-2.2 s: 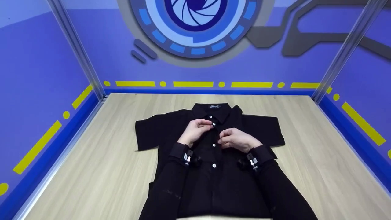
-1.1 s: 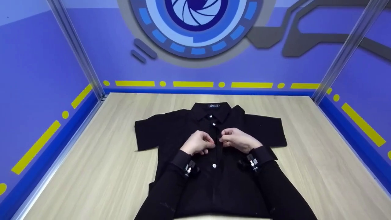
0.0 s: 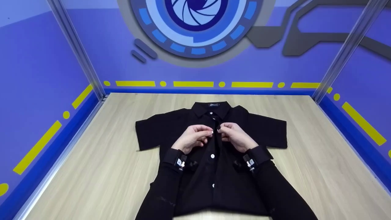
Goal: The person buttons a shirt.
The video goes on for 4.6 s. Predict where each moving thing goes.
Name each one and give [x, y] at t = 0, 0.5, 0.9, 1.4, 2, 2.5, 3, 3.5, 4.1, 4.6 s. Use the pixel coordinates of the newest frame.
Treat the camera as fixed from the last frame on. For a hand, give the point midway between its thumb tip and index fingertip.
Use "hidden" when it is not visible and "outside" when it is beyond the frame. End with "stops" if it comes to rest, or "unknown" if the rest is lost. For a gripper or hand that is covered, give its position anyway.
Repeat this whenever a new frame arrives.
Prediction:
right hand: [222, 134] [219, 127] [217, 129] [215, 131] [214, 132] [214, 131] [214, 132] [214, 133] [212, 135] [213, 136]

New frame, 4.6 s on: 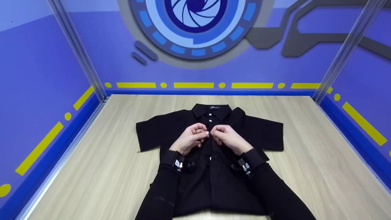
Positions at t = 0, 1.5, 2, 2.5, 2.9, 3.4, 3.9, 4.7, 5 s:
left hand: [209, 134] [211, 138] [212, 140] [212, 142] stops

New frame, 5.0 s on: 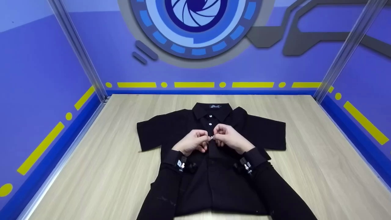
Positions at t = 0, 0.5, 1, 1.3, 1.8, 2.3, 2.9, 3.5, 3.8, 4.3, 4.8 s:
left hand: [211, 143] [212, 143] [211, 144] [211, 144] [212, 142] [213, 140] [213, 139] [212, 137] [212, 137] [213, 138] [216, 156]
right hand: [216, 139] [214, 139] [215, 140] [216, 141] [216, 140] [216, 139] [212, 148] [217, 158] [219, 158] [221, 159] [223, 159]

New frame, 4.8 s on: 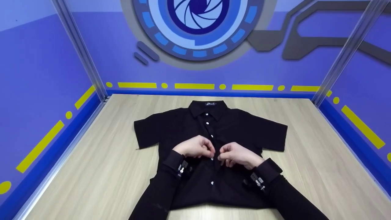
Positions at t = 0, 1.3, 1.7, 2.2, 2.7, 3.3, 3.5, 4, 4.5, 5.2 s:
right hand: [222, 160] [221, 155] [220, 157] [218, 153] stops

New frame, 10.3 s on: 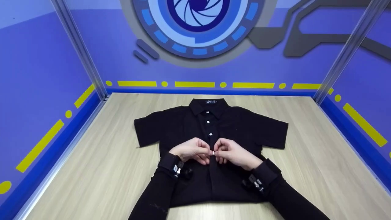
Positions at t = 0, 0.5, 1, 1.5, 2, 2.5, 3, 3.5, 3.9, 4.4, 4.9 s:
black short-sleeved button-up shirt: [212, 147] [212, 147] [212, 147] [212, 148] [212, 148] [213, 148] [213, 144] [212, 141] [211, 139] [209, 135] [210, 135]
left hand: [214, 157] [213, 157] [212, 157] [212, 158] [213, 158] [215, 156] [213, 153] [212, 149] [212, 147] [212, 142] [211, 137]
right hand: [216, 155] [215, 153] [215, 155] [215, 157] [218, 157] [220, 157] [217, 167] [215, 174] [222, 171] [222, 165] [224, 161]

